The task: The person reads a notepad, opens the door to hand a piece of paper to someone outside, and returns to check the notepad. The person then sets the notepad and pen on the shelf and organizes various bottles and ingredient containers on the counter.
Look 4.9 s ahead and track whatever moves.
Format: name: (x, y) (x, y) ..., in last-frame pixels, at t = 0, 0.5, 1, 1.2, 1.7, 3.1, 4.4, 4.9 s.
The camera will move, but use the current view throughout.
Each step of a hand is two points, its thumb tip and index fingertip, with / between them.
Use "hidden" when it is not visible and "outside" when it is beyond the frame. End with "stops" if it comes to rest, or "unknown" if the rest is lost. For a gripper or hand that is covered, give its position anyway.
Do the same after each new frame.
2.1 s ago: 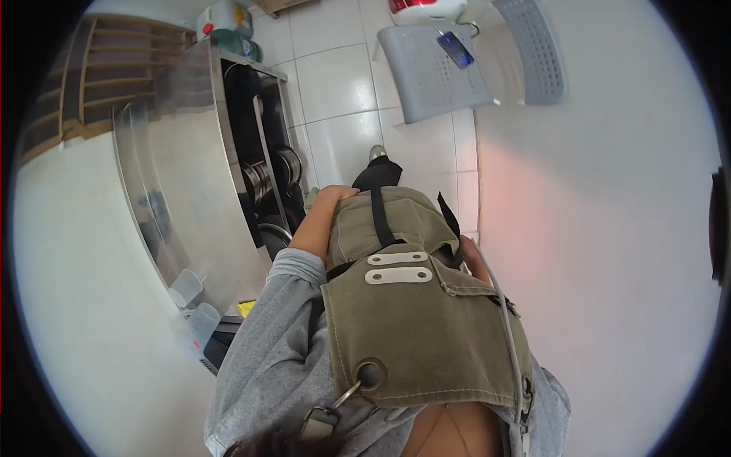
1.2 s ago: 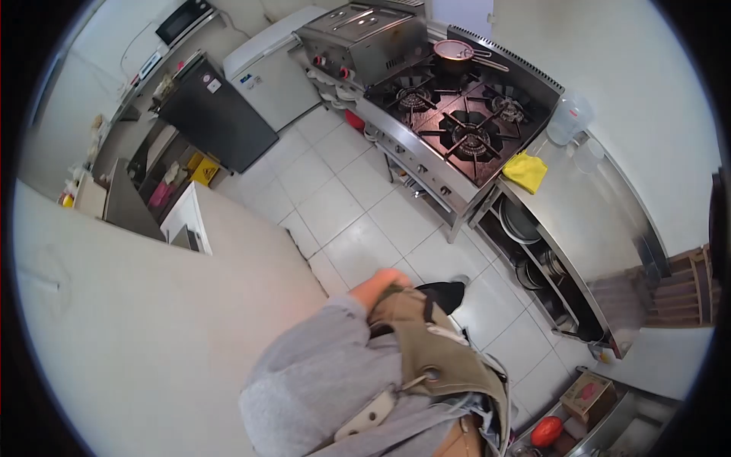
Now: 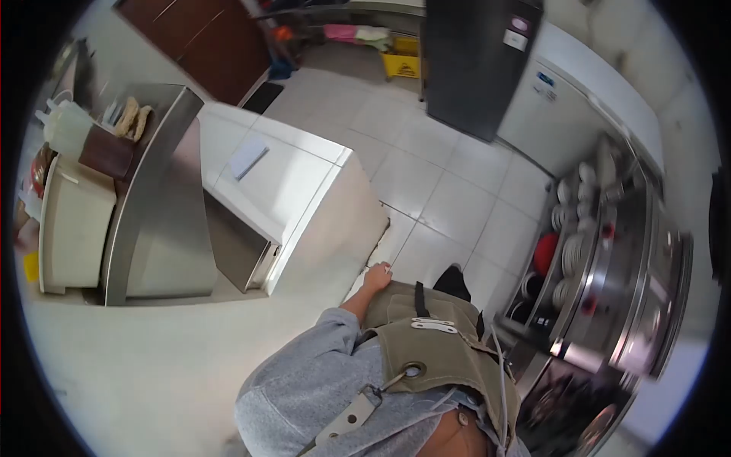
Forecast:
left hand: (391, 272)/(387, 266) (412, 220)/(413, 235) (402, 114)/(407, 124) (377, 110)/(377, 120) (297, 98)/(298, 105) (143, 60)/(136, 75) (107, 74)/(103, 73) (258, 156)/(263, 159)
right hand: (479, 347)/(474, 346) (533, 204)/(530, 208) (469, 108)/(469, 115) (432, 81)/(435, 87) (339, 51)/(343, 54) (192, 90)/(192, 91) (173, 114)/(170, 115) (166, 121)/(162, 125)

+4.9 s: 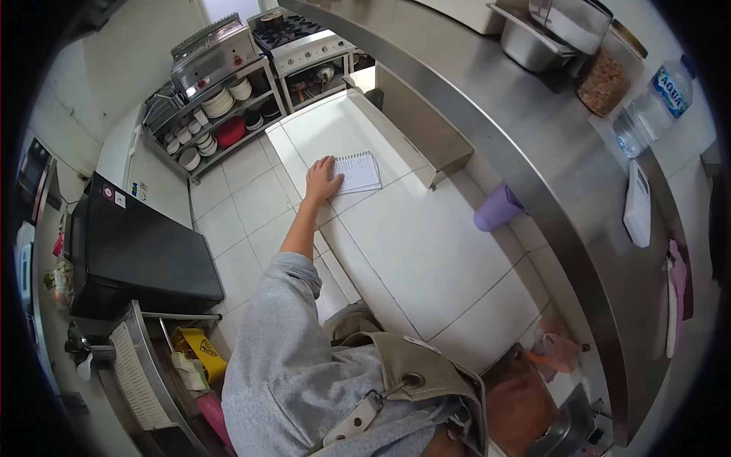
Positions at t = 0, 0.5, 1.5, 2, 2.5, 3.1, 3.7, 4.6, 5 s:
white spiral notepad: (355, 174) (429, 269) (433, 279) (433, 283) stops
left hand: (341, 176)/(332, 157) (409, 267)/(405, 250) (417, 264)/(428, 240) (418, 267)/(430, 245) (418, 267)/(430, 245) (418, 266)/(429, 244) (428, 253)/(434, 246) (430, 253)/(430, 251) (429, 252)/(430, 249)
right hand: (527, 376)/(538, 372) (437, 307)/(449, 295) (436, 303)/(446, 293) (455, 282)/(463, 266) (454, 276)/(463, 268) (457, 272)/(458, 271) (449, 267)/(453, 262) (447, 271)/(442, 276) (449, 273)/(442, 279)

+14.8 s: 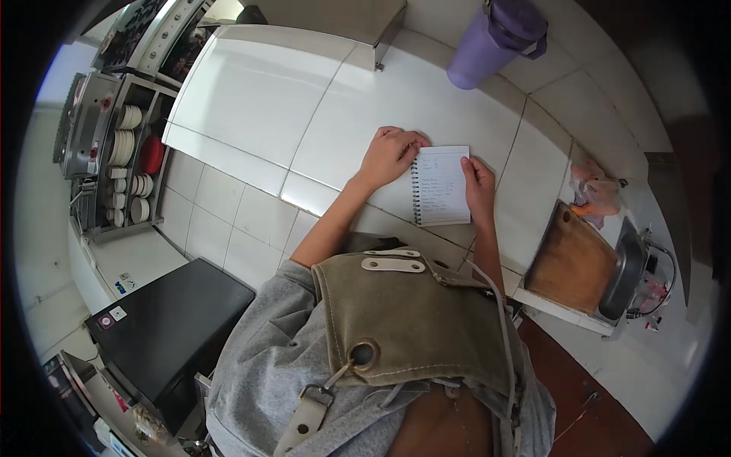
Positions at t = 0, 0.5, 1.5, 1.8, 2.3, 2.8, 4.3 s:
right hand: (463, 159)/(459, 166) (463, 158)/(460, 169) (463, 158)/(459, 168) (463, 158)/(459, 167) (463, 159)/(459, 167) (462, 159)/(458, 166) (511, 327)/(506, 319)

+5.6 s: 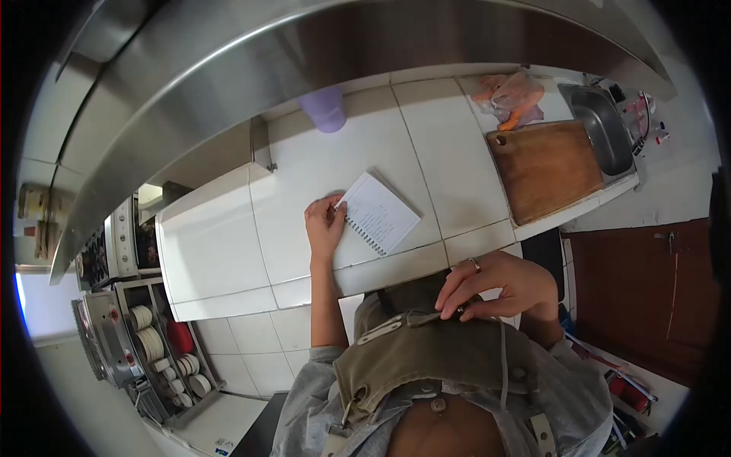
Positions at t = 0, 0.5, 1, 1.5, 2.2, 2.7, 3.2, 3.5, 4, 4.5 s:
white spiral notepad: (378, 214) (410, 223) (448, 238) (565, 255) (635, 279) (651, 235) (654, 241) (652, 241) (638, 248) (614, 252)
black pen: hidden hidden (596, 403) (615, 384) (671, 336) (701, 289) (699, 287) (702, 282) (679, 281) hidden
brown wooden door: (651, 291) (651, 291) (651, 291) (651, 291) (651, 291) hidden hidden hidden hidden (697, 303)
left hand: (342, 205)/(340, 201) (374, 216)/(373, 214) (427, 230)/(425, 215) (572, 235)/(583, 231) (643, 274)/(639, 279) (657, 226)/(655, 224) (659, 231)/(657, 231) (656, 234)/(655, 231) (642, 237)/(641, 234) (621, 241)/(618, 244)
right hand: (464, 319)/(451, 313) (555, 377)/(517, 361) (590, 416)/(580, 414) (620, 384)/(621, 383) (673, 329)/(674, 324) (700, 288)/(704, 288) (698, 287)/(703, 287) (700, 283)/(706, 283) (676, 284)/(682, 282) (582, 328)/(578, 330)

